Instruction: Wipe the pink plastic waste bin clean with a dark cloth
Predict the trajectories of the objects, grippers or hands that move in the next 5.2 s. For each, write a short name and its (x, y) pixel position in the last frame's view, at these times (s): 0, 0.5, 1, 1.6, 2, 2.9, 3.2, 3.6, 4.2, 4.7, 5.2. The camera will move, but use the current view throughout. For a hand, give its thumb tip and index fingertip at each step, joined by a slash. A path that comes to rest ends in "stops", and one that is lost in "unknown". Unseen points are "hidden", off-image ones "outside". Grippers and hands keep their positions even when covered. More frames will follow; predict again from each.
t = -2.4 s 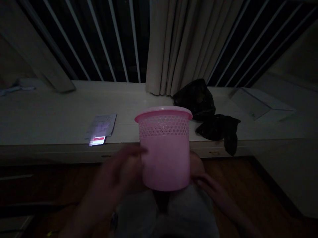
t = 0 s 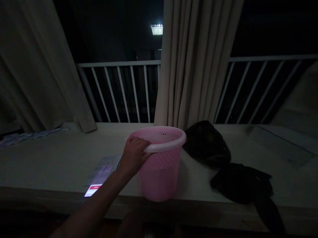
pink plastic waste bin: (158, 163) (160, 215) outside outside (166, 232) outside outside outside outside (163, 228) (164, 215)
dark cloth: hidden outside outside (182, 188) (187, 180) (174, 184) outside outside (163, 186) outside (172, 171)
left hand: (152, 150)/(150, 147) (161, 146)/(148, 147) (172, 165)/(156, 161) (160, 158)/(153, 168) (162, 153)/(158, 168) (160, 159)/(157, 166) (159, 158)/(155, 166) (159, 160)/(157, 165) (154, 163)/(154, 163) (156, 155)/(156, 155) (161, 149)/(161, 149)

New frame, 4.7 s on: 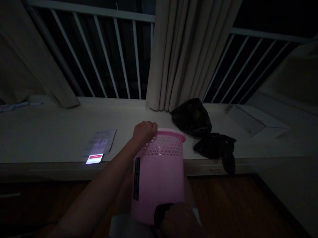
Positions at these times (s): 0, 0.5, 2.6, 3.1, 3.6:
pink plastic waste bin: (159, 176) (160, 169) hidden (161, 174) hidden
dark cloth: (162, 214) (166, 139) (157, 210) (171, 198) (171, 136)
right hand: (156, 222)/(165, 229) (163, 141)/(166, 145) (153, 219)/(158, 226) (170, 203)/(168, 210) (167, 137)/(168, 142)

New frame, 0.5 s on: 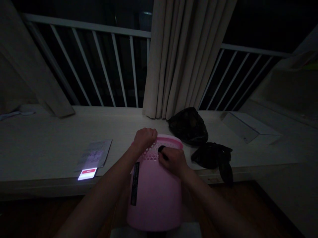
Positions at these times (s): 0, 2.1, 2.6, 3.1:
dark cloth: (162, 151) (153, 233) (167, 219) (167, 149)
right hand: (160, 153)/(162, 157) outside (167, 225)/(165, 233) (163, 149)/(164, 155)

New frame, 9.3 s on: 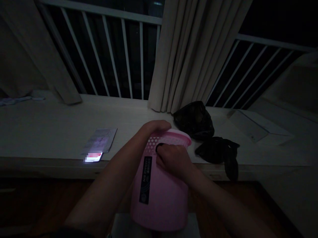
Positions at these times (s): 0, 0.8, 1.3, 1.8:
dark cloth: (160, 149) (156, 178) (164, 149) (169, 226)
right hand: (157, 156)/(160, 156) (155, 190)/(158, 189) (162, 154)/(164, 157) (158, 227)/outside

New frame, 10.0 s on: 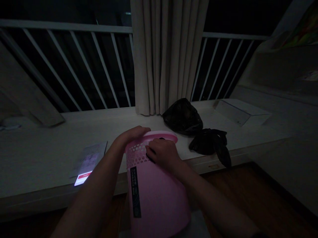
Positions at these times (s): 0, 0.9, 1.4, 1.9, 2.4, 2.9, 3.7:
dark cloth: (155, 145) (168, 148) (167, 145) (144, 156) (156, 211) (158, 144) (160, 223)
right hand: (147, 148)/(151, 151) (166, 141)/(169, 148) (165, 140)/(167, 147) (135, 173)/(140, 173) (149, 234)/(160, 236) (156, 138)/(158, 143) (154, 230)/outside

